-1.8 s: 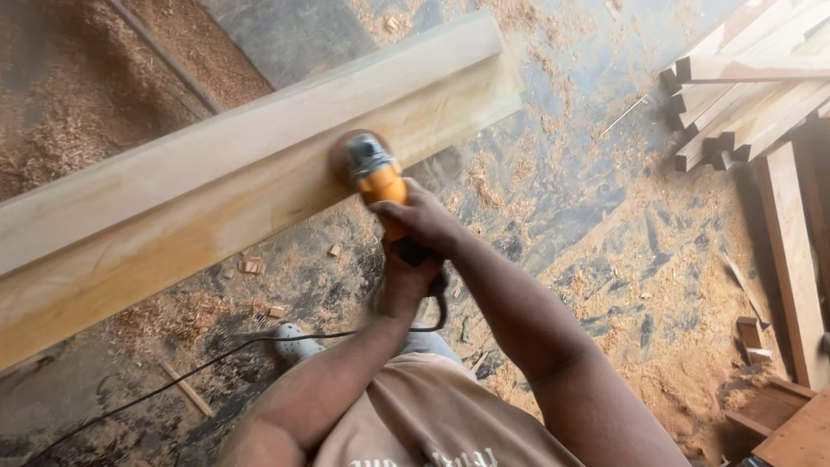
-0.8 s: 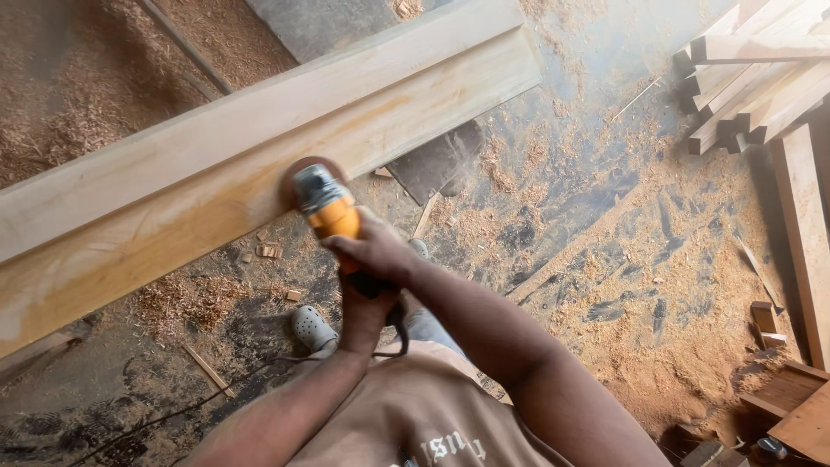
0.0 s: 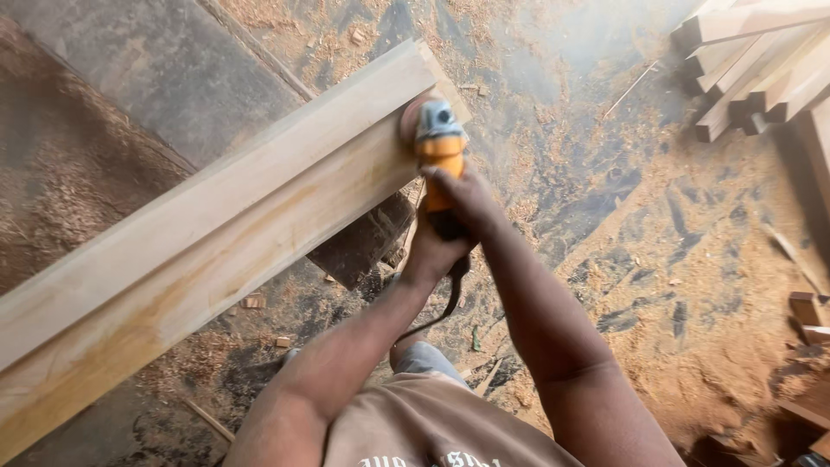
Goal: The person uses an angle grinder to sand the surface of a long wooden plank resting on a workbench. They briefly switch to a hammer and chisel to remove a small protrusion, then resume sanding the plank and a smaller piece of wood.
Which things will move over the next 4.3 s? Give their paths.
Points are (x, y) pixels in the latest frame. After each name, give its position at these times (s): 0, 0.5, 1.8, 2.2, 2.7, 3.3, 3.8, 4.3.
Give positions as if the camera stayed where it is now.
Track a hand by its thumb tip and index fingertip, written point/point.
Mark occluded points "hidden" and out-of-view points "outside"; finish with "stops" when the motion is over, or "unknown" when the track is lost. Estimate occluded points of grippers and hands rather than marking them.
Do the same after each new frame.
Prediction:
orange angle grinder: (441, 158) (422, 177) (296, 297) (86, 441) outside (91, 411) (154, 357) outside
left hand: (483, 232)/(466, 194) (473, 247)/(432, 202) (334, 382)/(321, 339) outside outside outside/(112, 456) (193, 437)/(181, 394) outside
right hand: (429, 173)/(436, 163) (412, 189)/(421, 179) (288, 309)/(301, 288) (75, 455)/(112, 416) outside (94, 417)/(130, 390) (157, 366)/(185, 348) outside

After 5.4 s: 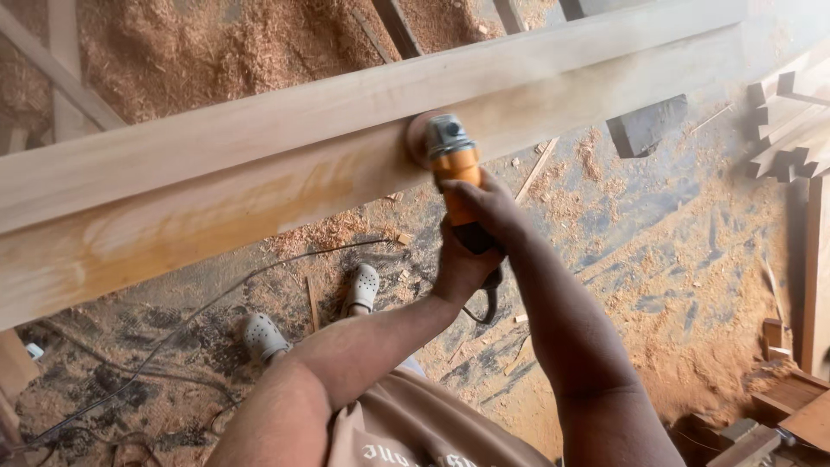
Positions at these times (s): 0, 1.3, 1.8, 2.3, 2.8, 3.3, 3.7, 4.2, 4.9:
orange angle grinder: (456, 171) (269, 242) (377, 224) (16, 362) (277, 275) outside (147, 293) outside (211, 256)
left hand: (508, 242)/(474, 214) (333, 319)/(316, 283) (403, 314)/(394, 273) (102, 449)/(85, 404) (298, 376)/(297, 331) (68, 433)/(62, 400) (181, 393)/(172, 337) (21, 425)/(0, 390) (251, 355)/(246, 314)
right hand: (450, 183)/(450, 174) (255, 263)/(279, 241) (373, 231)/(381, 221) outside/(53, 344) (271, 278)/(297, 262) outside/(17, 356) (131, 304)/(164, 283) outside (192, 273)/(226, 273)

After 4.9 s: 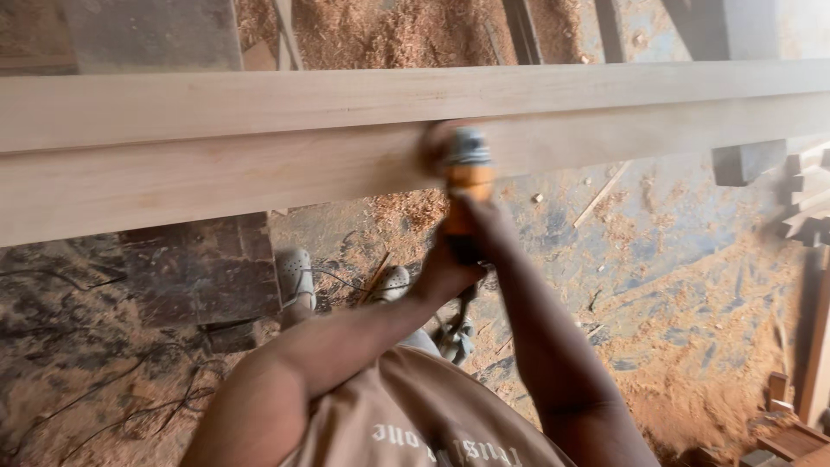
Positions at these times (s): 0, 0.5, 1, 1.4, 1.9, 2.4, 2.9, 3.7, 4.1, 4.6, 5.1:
orange angle grinder: (468, 183) (496, 192) (585, 255) (585, 264) (433, 214) (379, 158) (364, 117) (362, 112) (370, 130) (383, 161) (379, 166)
left hand: (490, 266)/(482, 236) (526, 268)/(515, 234) (519, 313)/(526, 265) (517, 321)/(518, 269) (382, 288)/(381, 220) (321, 221)/(331, 155) (305, 167)/(312, 106) (319, 182)/(308, 110) (311, 184)/(307, 127) (322, 208)/(319, 147) (341, 205)/(354, 180)
right hand: (456, 193)/(459, 202) (479, 198)/(479, 203) (558, 252)/(554, 238) (572, 252)/(553, 227) (426, 220)/(404, 211) (375, 169)/(354, 165) (355, 184)/(342, 190) (402, 287)/(394, 285) (429, 294)/(418, 291) (489, 318)/(477, 315) (481, 319)/(476, 310)

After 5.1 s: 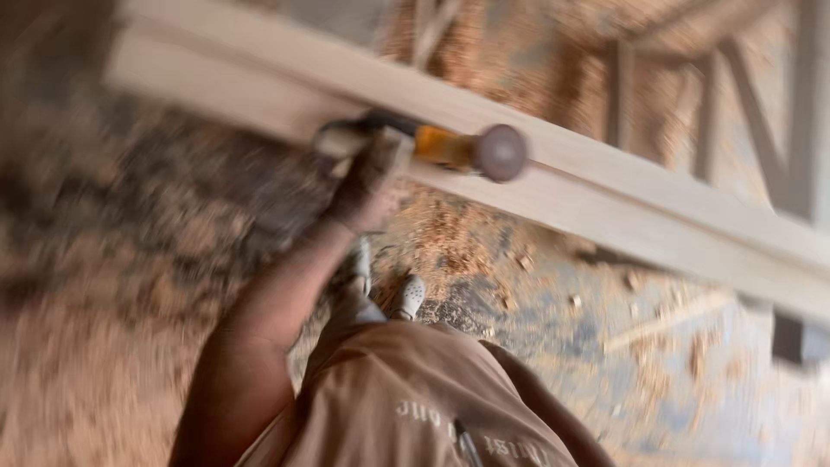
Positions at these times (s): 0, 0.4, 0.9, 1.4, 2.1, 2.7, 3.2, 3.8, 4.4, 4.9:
left hand: (394, 170)/(413, 149) (262, 393)/(235, 386) outside outside outside outside outside outside outside outside
right hand: (467, 354)/(466, 349) (397, 306)/(391, 303) (72, 400)/(98, 374) outside outside outside outside unknown

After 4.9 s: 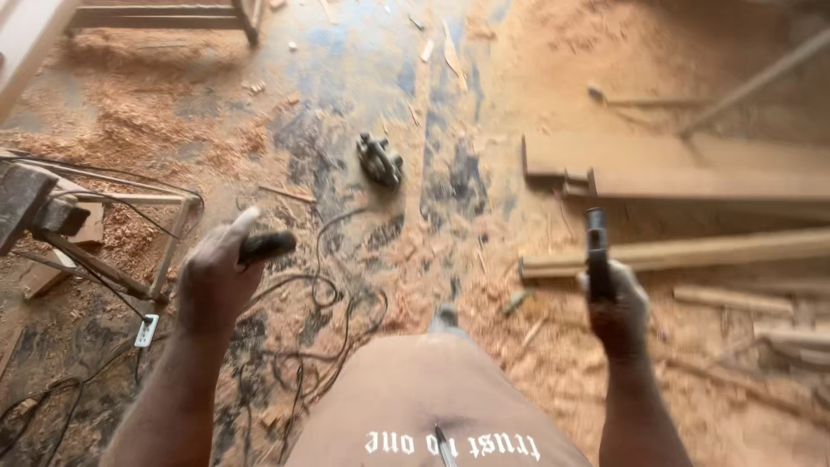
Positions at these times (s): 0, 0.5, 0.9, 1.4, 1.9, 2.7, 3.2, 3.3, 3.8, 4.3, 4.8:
wide chisel with dark handle: (246, 249) (206, 86) outside outside outside outside outside outside outside outside outside
claw hammer: (599, 266) (464, 70) (513, 79) outside outside outside outside outside outside outside outside
left hand: (267, 236)/(255, 211) (229, 120)/(208, 98) outside outside outside outside outside outside outside outside outside
right hand: (583, 279)/(594, 271) (463, 85)/(469, 83) (504, 87)/(513, 95) outside outside outside outside outside outside outside outside

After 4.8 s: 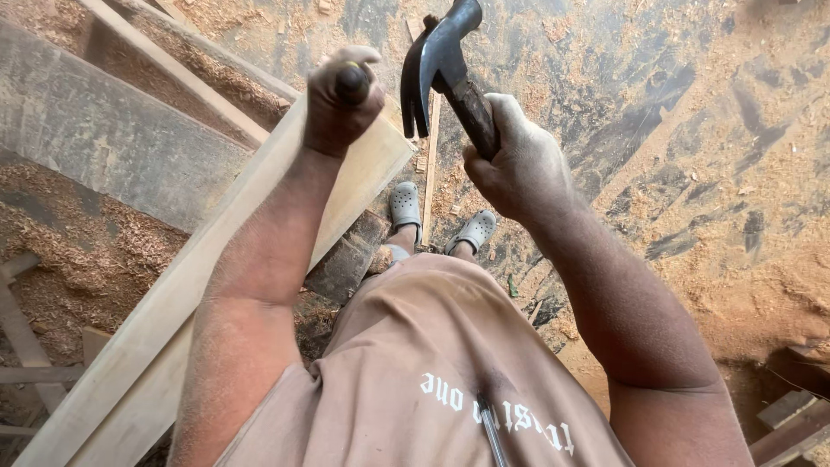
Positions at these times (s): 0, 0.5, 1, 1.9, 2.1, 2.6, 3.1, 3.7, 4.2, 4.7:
wide chisel with dark handle: (350, 86) hidden hidden (342, 122) (406, 189) (420, 184) (413, 161) (410, 166) (400, 169) (404, 154)
claw hammer: (467, 104) (427, 136) (425, 121) (442, 144) (505, 199) (525, 258) (529, 268) (473, 247) (494, 273) (463, 261)
left hand: (380, 84)/(379, 84) (379, 106)/(375, 99) (387, 84)/(385, 91) (382, 133)/(379, 139) (439, 190)/(430, 174) (458, 200)/(456, 191) (450, 181)/(441, 170) (456, 182)/(447, 171) (438, 185)/(430, 177) (426, 195)/(421, 187)
right hand: (477, 150)/(487, 115) (429, 155)/(442, 124) (450, 169)/(446, 139) (458, 192)/(460, 170) (489, 219)/(502, 197) (505, 258)/(522, 254) (497, 248)/(521, 243) (453, 244)/(471, 241) (468, 253)/(498, 247) (450, 253)/(465, 250)

